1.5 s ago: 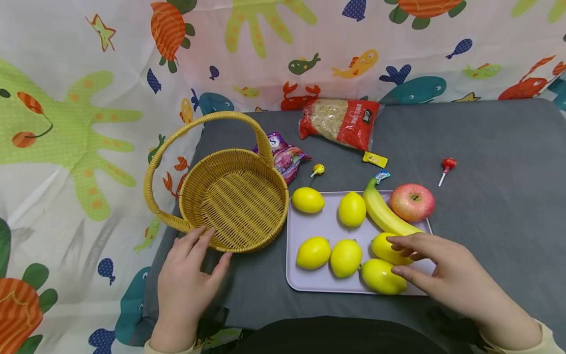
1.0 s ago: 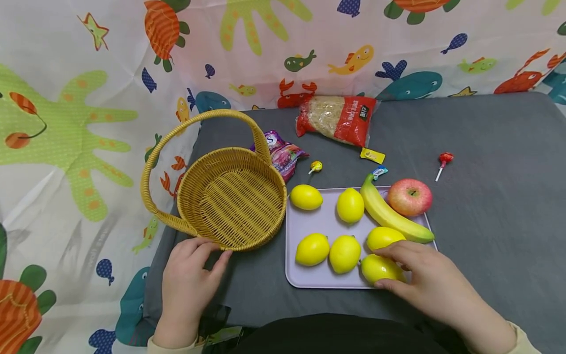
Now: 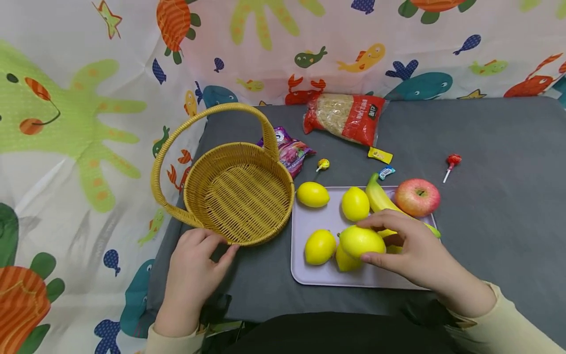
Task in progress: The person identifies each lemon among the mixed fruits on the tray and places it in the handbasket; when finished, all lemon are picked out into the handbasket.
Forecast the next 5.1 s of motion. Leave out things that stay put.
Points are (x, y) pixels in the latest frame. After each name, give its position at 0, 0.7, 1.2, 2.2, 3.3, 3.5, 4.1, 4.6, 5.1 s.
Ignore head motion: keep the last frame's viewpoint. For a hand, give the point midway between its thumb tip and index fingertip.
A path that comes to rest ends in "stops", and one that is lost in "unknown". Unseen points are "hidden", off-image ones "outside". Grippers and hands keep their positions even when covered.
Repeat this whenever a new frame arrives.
yellow lemon: (362, 243) (257, 218) (248, 229) stops
yellow lemon: (389, 239) (389, 239) (389, 239) hidden (385, 241) (384, 242) (330, 205) (262, 203) (265, 213)
right hand: (360, 242) (254, 218) (245, 228) (289, 195) (377, 240) (378, 239) (327, 199) (258, 201) (261, 213)

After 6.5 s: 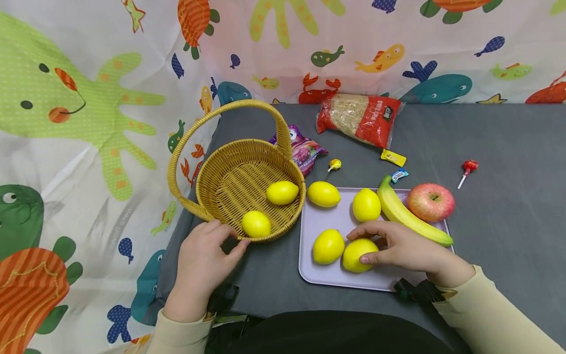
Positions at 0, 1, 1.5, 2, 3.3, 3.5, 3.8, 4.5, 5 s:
yellow lemon: (359, 256) (342, 223) (279, 203) (267, 213) (265, 217) (263, 217) (254, 213) stops
right hand: (355, 248) (341, 214) (282, 194) (268, 212) (267, 217) (270, 209) (295, 214) (323, 247) (324, 235)

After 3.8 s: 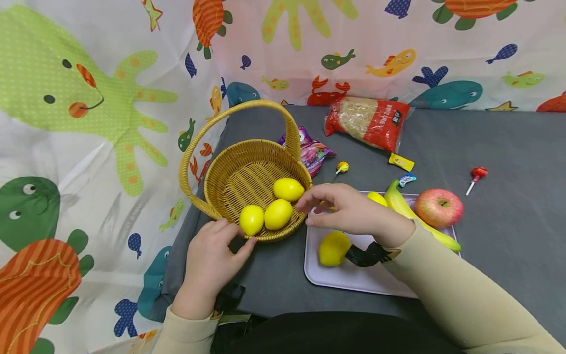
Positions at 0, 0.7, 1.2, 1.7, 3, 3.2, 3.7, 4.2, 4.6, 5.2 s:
yellow lemon: (334, 249) (334, 254) (334, 245) (296, 199) (288, 203) (290, 207) (293, 200) stops
yellow lemon: (376, 204) (376, 204) (376, 204) (376, 204) (376, 204) (376, 204) (376, 204) (376, 204) (376, 208) (364, 212)
right hand: (304, 215) (330, 249) (331, 237) (296, 193) (289, 205) (289, 206) (286, 179) (354, 179) (369, 200) (358, 208)

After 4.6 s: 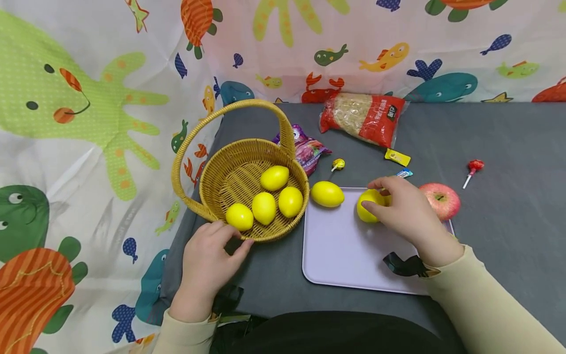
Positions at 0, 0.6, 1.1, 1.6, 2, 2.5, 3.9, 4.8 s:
yellow lemon: (371, 206) (360, 210) (342, 203) (285, 194) (265, 218) (264, 220) (272, 221) (272, 221)
yellow lemon: (327, 194) (327, 194) (327, 194) (327, 194) (327, 194) (327, 194) (323, 194) (325, 180)
right hand: (365, 197) (355, 205) (340, 196) (286, 188) (263, 214) (258, 220) (319, 191) (324, 167)

